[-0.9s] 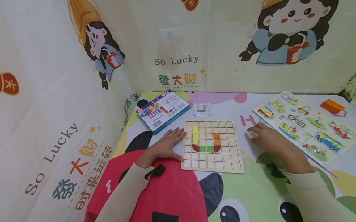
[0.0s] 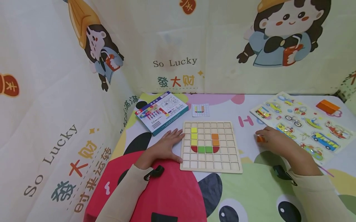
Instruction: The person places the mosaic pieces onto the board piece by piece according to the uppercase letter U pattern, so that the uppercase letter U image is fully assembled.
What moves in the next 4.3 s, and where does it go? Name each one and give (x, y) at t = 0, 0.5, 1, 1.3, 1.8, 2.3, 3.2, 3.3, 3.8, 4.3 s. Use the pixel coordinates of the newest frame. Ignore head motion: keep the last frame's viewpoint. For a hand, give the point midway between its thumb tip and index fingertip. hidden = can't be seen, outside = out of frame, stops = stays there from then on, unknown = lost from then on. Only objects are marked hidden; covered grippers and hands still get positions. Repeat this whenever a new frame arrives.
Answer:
orange square mosaic tile: (260, 139) (260, 139) (250, 135) (243, 133) (232, 132) (225, 132) (217, 131) stops
right hand: (260, 141) (261, 141) (249, 137) (242, 135) (231, 134) (225, 134) (215, 132) stops

